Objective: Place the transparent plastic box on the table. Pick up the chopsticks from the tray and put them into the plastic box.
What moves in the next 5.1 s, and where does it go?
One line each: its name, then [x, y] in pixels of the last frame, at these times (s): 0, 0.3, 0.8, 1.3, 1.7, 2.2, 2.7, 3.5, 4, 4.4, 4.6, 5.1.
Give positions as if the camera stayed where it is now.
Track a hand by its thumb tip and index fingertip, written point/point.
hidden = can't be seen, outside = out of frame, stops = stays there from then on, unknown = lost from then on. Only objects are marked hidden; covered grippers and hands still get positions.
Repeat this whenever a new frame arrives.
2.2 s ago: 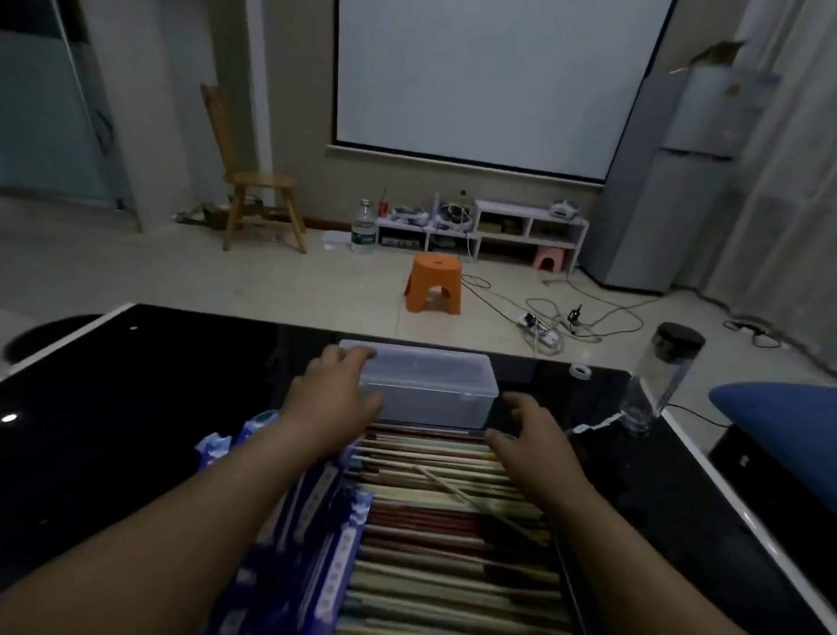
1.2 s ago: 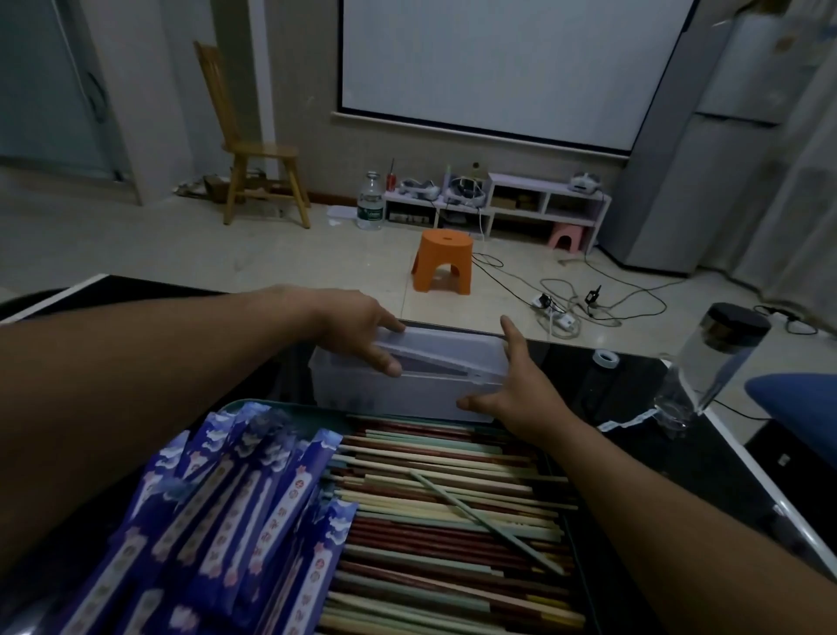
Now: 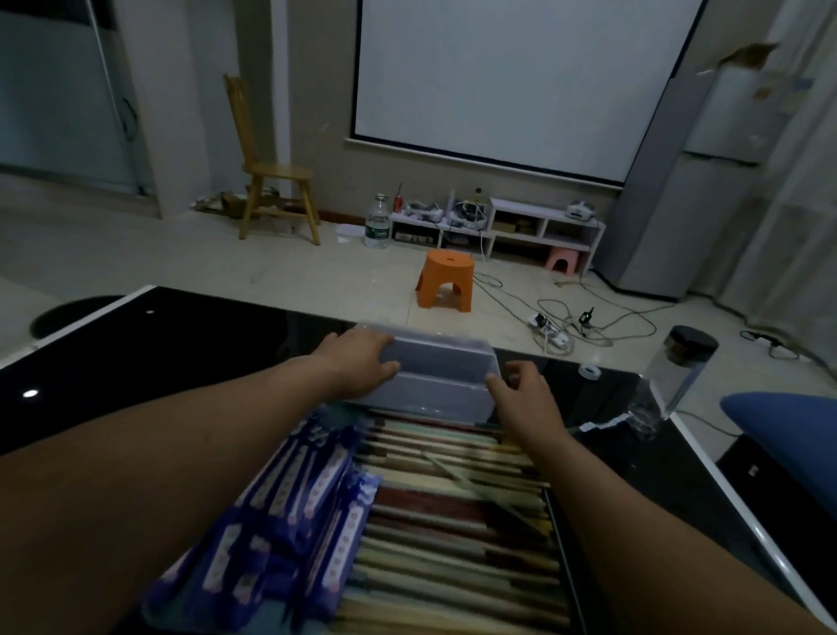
blue paper chopstick sleeve: [345, 543] [345, 543] [345, 543] [367, 498] [346, 472] [383, 467] [387, 478] [400, 487] [390, 505] [404, 493] [396, 495] [404, 477]
pair of yellow wooden chopsticks: hidden hidden hidden hidden hidden hidden hidden hidden hidden hidden [441, 516] [488, 482]
left hand: [401, 361]/[391, 335] [386, 445]/[383, 437] [374, 502]/[356, 504] [362, 538]/[354, 512] [348, 508]/[351, 495] [372, 488]/[366, 483] [379, 502]/[382, 508] [382, 519]/[383, 522] [369, 536]/[369, 548] [402, 518]/[388, 539] [396, 512]/[377, 535] [417, 499]/[413, 540]
right hand: [490, 372]/[504, 367] [499, 456]/[500, 461] [452, 502]/[458, 501] [450, 546]/[454, 528] [451, 555]/[462, 545] [464, 529]/[463, 534] [452, 536]/[454, 536] outside outside [472, 548]/[474, 558] [462, 516]/[456, 505] [449, 477]/[433, 509]

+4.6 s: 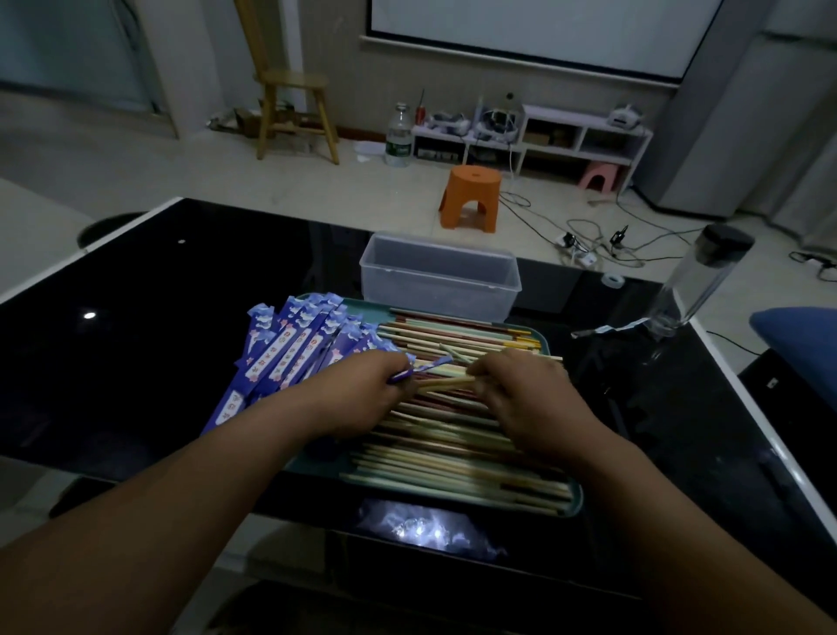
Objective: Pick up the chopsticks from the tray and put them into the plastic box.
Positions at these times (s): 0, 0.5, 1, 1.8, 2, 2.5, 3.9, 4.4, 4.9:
blue paper chopstick sleeve: [416, 371] [422, 356] [419, 352] [410, 379] [406, 376] [405, 433] [402, 405] [400, 448] [401, 370]
pair of yellow wooden chopsticks: [455, 382] [499, 352] [533, 344] [481, 389] [457, 400] [482, 441] [471, 436] [467, 448] [474, 369]
single pale wooden chopstick: hidden [507, 354] [541, 350] [512, 396] [527, 406] [493, 409] [462, 427] [468, 414] [468, 414]
left hand: [416, 377]/[399, 393] [434, 364]/[430, 398] [432, 375]/[430, 384] [414, 399]/[405, 409] [413, 398]/[396, 394] [389, 440]/[388, 432] [385, 410]/[385, 404] [391, 458]/[384, 445] [398, 390]/[383, 397]
right hand: [475, 383]/[469, 376] [463, 350]/[449, 376] [501, 332]/[490, 354] [491, 373]/[474, 390] [497, 386]/[489, 405] [547, 396]/[545, 406] [516, 431]/[530, 427] [503, 470]/[507, 468] [508, 392]/[522, 416]

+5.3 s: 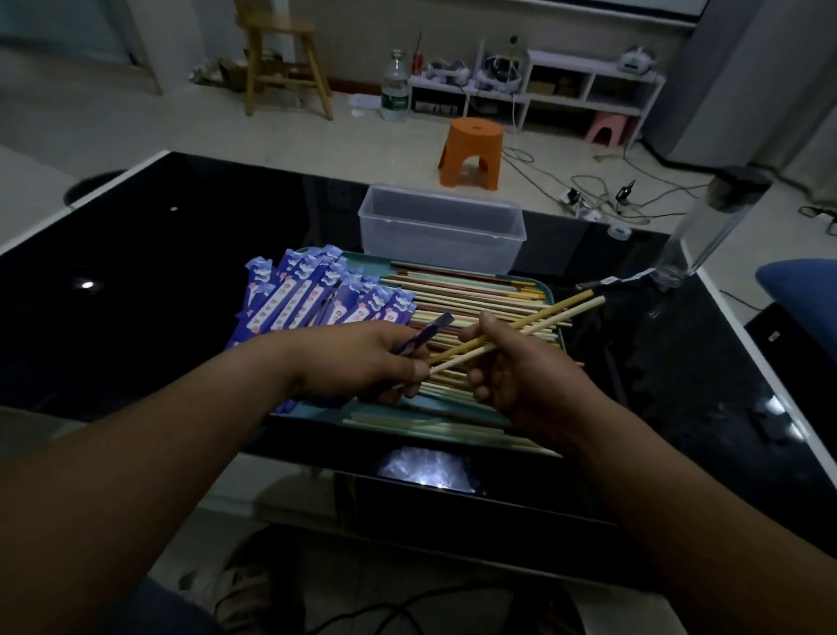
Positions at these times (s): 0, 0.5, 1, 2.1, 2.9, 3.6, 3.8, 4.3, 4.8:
blue paper chopstick sleeve: [421, 338] [427, 332] [429, 330] [426, 344] [426, 297] [413, 223] [413, 233] [415, 240] [415, 240]
pair of yellow wooden chopsticks: [513, 333] [543, 311] [584, 289] [482, 330] [501, 297] [466, 213] [471, 241] [475, 248] [475, 248]
left hand: [426, 369]/[415, 380] [445, 308]/[438, 362] [437, 337]/[421, 329] [435, 346]/[425, 350] [385, 262]/[387, 268] [367, 234]/[371, 228] [385, 251]/[389, 249] [433, 388]/[434, 384] [431, 384]/[427, 379]
right hand: [479, 314]/[460, 339] [505, 285]/[495, 317] [559, 255]/[535, 288] [517, 288]/[497, 311] [542, 290]/[533, 294] [499, 203]/[496, 213] [512, 214]/[504, 222] [504, 410]/[499, 404] [502, 401]/[504, 400]

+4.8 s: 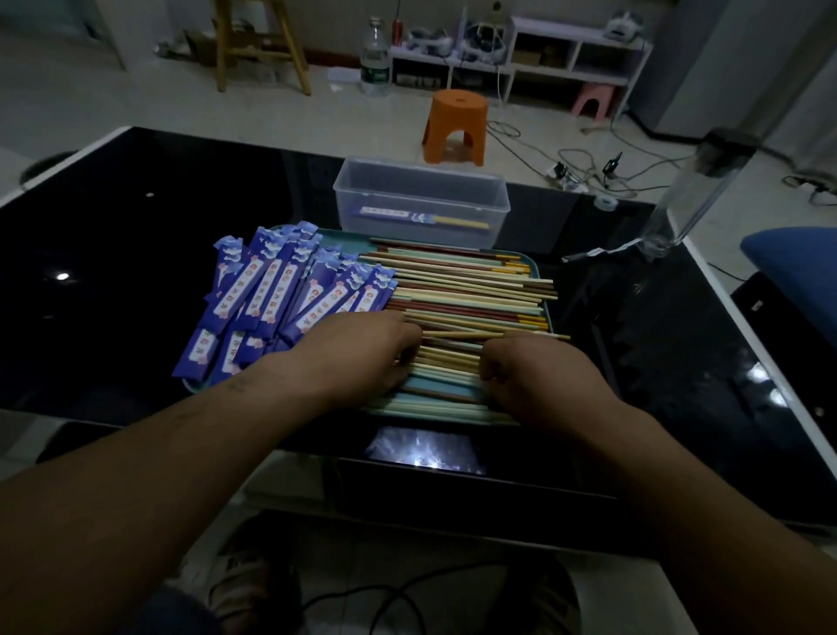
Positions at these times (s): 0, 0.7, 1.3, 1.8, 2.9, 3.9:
pair of pale green chopsticks: [447, 376] [447, 376] [440, 373] [453, 291] [496, 294] [509, 294]
blue paper chopstick sleeve: [373, 296] [373, 296] [373, 296] [373, 296] [373, 296] [444, 275]
left hand: [414, 362]/[409, 357] [415, 365]/[412, 360] [420, 373]/[415, 368] [412, 308]/[400, 319] [380, 312]/[355, 299] [422, 279]/[432, 313]
right hand: [487, 378]/[489, 376] [476, 377]/[481, 378] [458, 382]/[466, 378] [522, 282]/[540, 278] [509, 269]/[495, 288] [507, 273]/[485, 288]

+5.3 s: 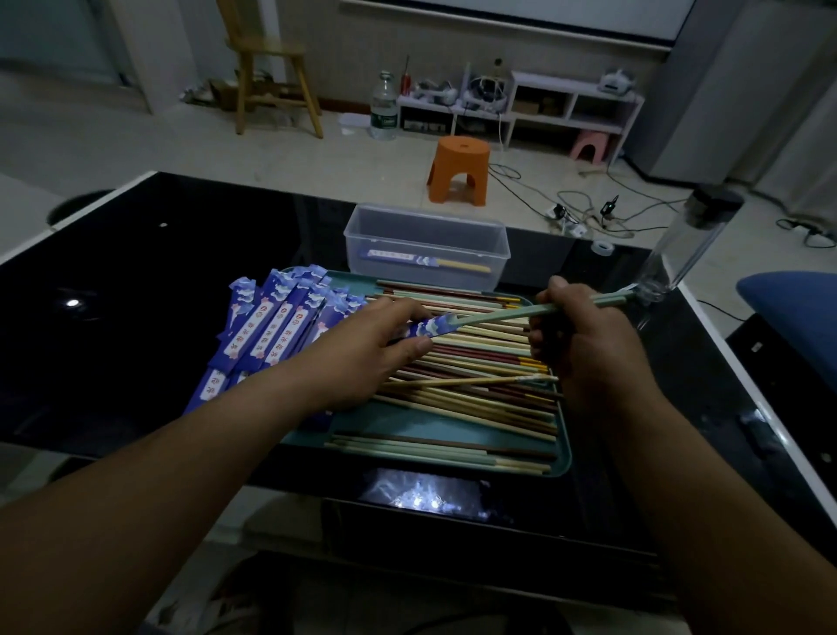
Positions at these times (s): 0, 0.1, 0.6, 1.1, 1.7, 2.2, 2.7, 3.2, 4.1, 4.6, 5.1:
pair of pale green chopsticks: [536, 310] [514, 318] [476, 345] [462, 355] [514, 334] [496, 324] [516, 313] [475, 213] [468, 282] stops
blue paper chopstick sleeve: [424, 329] [428, 333] [434, 355] [436, 354] [451, 329] [431, 317] [454, 302] [435, 217] [421, 276] stops
left hand: [430, 339]/[436, 319] [437, 347]/[439, 326] [443, 364]/[429, 371] [449, 359]/[435, 354] [400, 303]/[405, 329] [385, 295]/[390, 316] [376, 277]/[382, 282] [395, 288]/[403, 277] [406, 387]/[409, 376] [401, 374]/[401, 373] [406, 398]/[403, 395]
right hand: [552, 282]/[536, 303] [521, 294]/[515, 314] [498, 311]/[475, 322] [459, 335]/[458, 350] [515, 313]/[494, 330] [504, 315]/[486, 318] [520, 304]/[506, 304] [490, 214]/[475, 221] [499, 387]/[489, 362] [494, 388]/[499, 389] [477, 423]/[481, 423]

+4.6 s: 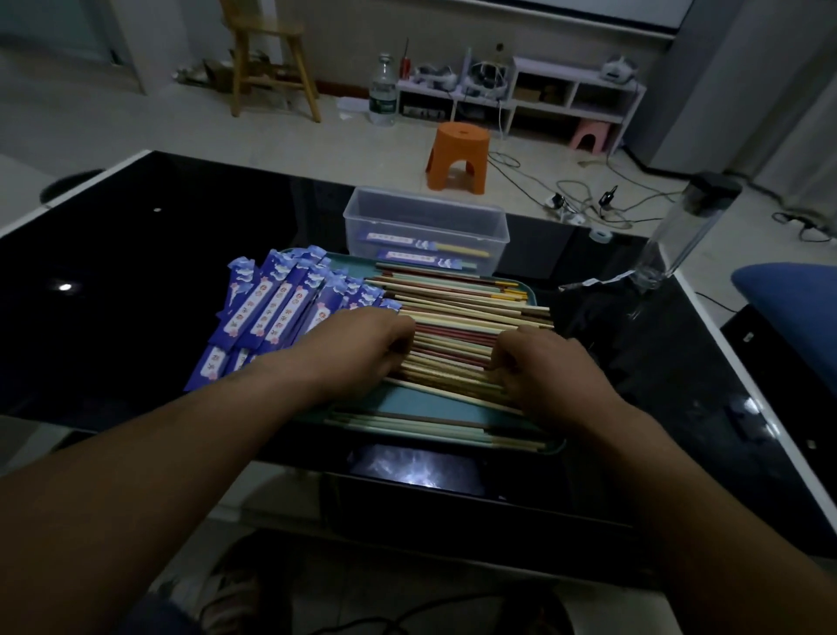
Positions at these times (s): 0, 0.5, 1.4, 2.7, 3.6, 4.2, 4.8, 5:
pair of light bamboo chopsticks: [451, 380] [441, 386] [504, 313] [545, 300] [565, 295] [583, 283] [575, 277] [563, 278]
blue paper chopstick sleeve: [388, 308] [388, 308] [388, 308] [375, 309] [421, 313] [395, 330] [395, 352] [397, 355]
left hand: [400, 354]/[400, 352] [404, 378]/[401, 375] [440, 341]/[415, 368] [381, 266]/[402, 301] [435, 321]/[422, 321] [410, 275]/[437, 312] [434, 308]/[436, 351] [436, 314]/[442, 356]
right hand: [492, 369]/[496, 369] [474, 402]/[478, 402] [468, 304]/[451, 329] [525, 291]/[503, 295] [541, 278]/[519, 294] [555, 268]/[529, 282] [548, 263]/[525, 280] [534, 265]/[516, 286]

